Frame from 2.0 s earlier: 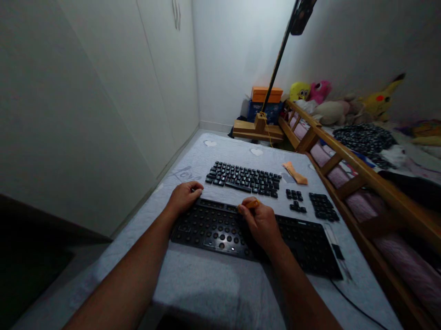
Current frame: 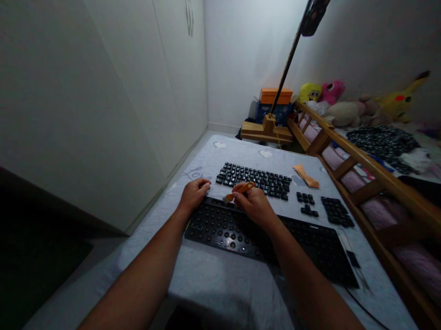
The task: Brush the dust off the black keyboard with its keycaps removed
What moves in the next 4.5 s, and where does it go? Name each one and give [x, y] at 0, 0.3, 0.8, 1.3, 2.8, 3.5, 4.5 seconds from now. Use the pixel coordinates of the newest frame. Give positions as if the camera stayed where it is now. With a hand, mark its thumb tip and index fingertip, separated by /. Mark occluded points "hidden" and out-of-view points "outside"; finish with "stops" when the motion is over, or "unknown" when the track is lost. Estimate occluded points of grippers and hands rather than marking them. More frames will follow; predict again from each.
small orange-handled brush: [238, 192] [227, 193] [233, 192] [240, 190] [234, 194] [227, 199] [237, 198]
right hand: [234, 195]/[231, 197] [223, 195]/[220, 198] [229, 194]/[224, 197] [235, 191]/[231, 195] [231, 195]/[227, 198] [223, 199]/[220, 202] [232, 199]/[230, 203]

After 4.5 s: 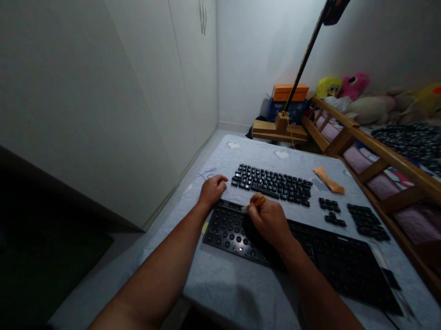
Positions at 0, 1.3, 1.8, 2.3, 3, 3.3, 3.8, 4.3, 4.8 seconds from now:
small orange-handled brush: [256, 204] [260, 202] [248, 206] [250, 207] [254, 205] [270, 199] [236, 194] [234, 193] [233, 197]
left hand: [223, 183]/[228, 181] [224, 183]/[228, 182] [224, 184]/[228, 182] [224, 183]/[228, 182] [224, 184]/[228, 182] [224, 183]/[228, 181] [219, 177]/[222, 175] stops
right hand: [251, 204]/[249, 208] [255, 204]/[252, 207] [246, 206]/[243, 210] [249, 206]/[245, 211] [249, 205]/[246, 209] [262, 199]/[260, 204] [232, 196]/[228, 199] [230, 195]/[225, 197] [228, 198]/[224, 201]

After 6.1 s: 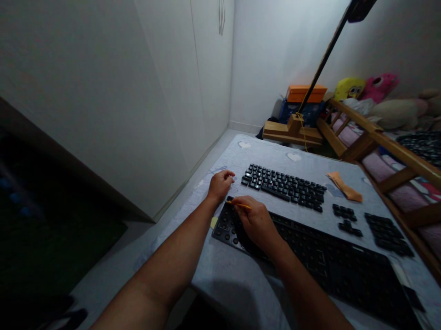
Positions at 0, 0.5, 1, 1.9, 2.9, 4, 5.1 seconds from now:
small orange-handled brush: [240, 205] [241, 202] [241, 201] [234, 214] [234, 223] [239, 227] [234, 230]
right hand: [237, 206]/[229, 206] [238, 205]/[232, 203] [239, 204]/[232, 204] [233, 216]/[225, 216] [232, 226]/[224, 230] [237, 231]/[229, 233] [235, 234]/[226, 236]

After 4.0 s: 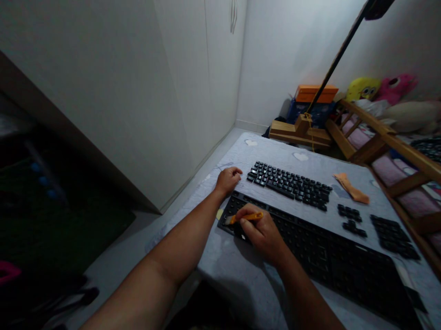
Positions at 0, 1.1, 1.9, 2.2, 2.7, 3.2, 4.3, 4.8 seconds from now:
small orange-handled brush: [245, 217] [240, 220] [247, 218] [242, 220] [242, 217] [244, 210] stops
right hand: [243, 221]/[235, 223] [241, 224]/[233, 225] [245, 221]/[238, 223] [242, 224]/[235, 226] [242, 219]/[234, 222] [241, 210]/[235, 208] [243, 206]/[237, 206] [243, 208]/[237, 210]

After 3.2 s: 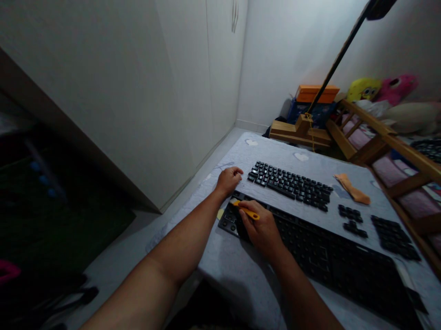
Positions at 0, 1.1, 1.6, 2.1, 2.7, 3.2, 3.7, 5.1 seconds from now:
small orange-handled brush: [245, 210] [248, 207] [247, 208] [246, 211] [252, 205] [251, 206] [250, 208] [252, 217]
right hand: [242, 210]/[236, 208] [244, 207]/[238, 206] [244, 208]/[238, 210] [243, 209]/[238, 213] [249, 205]/[243, 206] [247, 206]/[242, 207] [246, 207]/[241, 210] [248, 215]/[243, 219]

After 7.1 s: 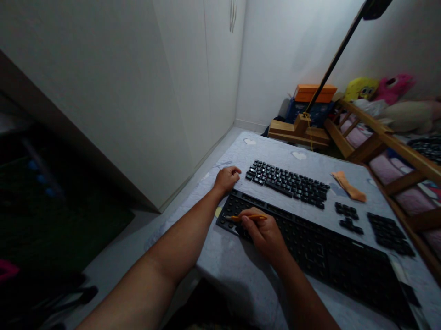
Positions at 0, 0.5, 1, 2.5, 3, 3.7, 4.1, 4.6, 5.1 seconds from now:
small orange-handled brush: [246, 218] [245, 219] [256, 208] [250, 208] [255, 208] stops
right hand: [244, 216]/[237, 220] [242, 217]/[236, 223] [253, 207]/[247, 208] [247, 208]/[241, 209] [252, 207]/[246, 209] [250, 209]/[245, 211] [251, 209]/[246, 214] [251, 208]/[245, 209] [251, 208]/[246, 210]

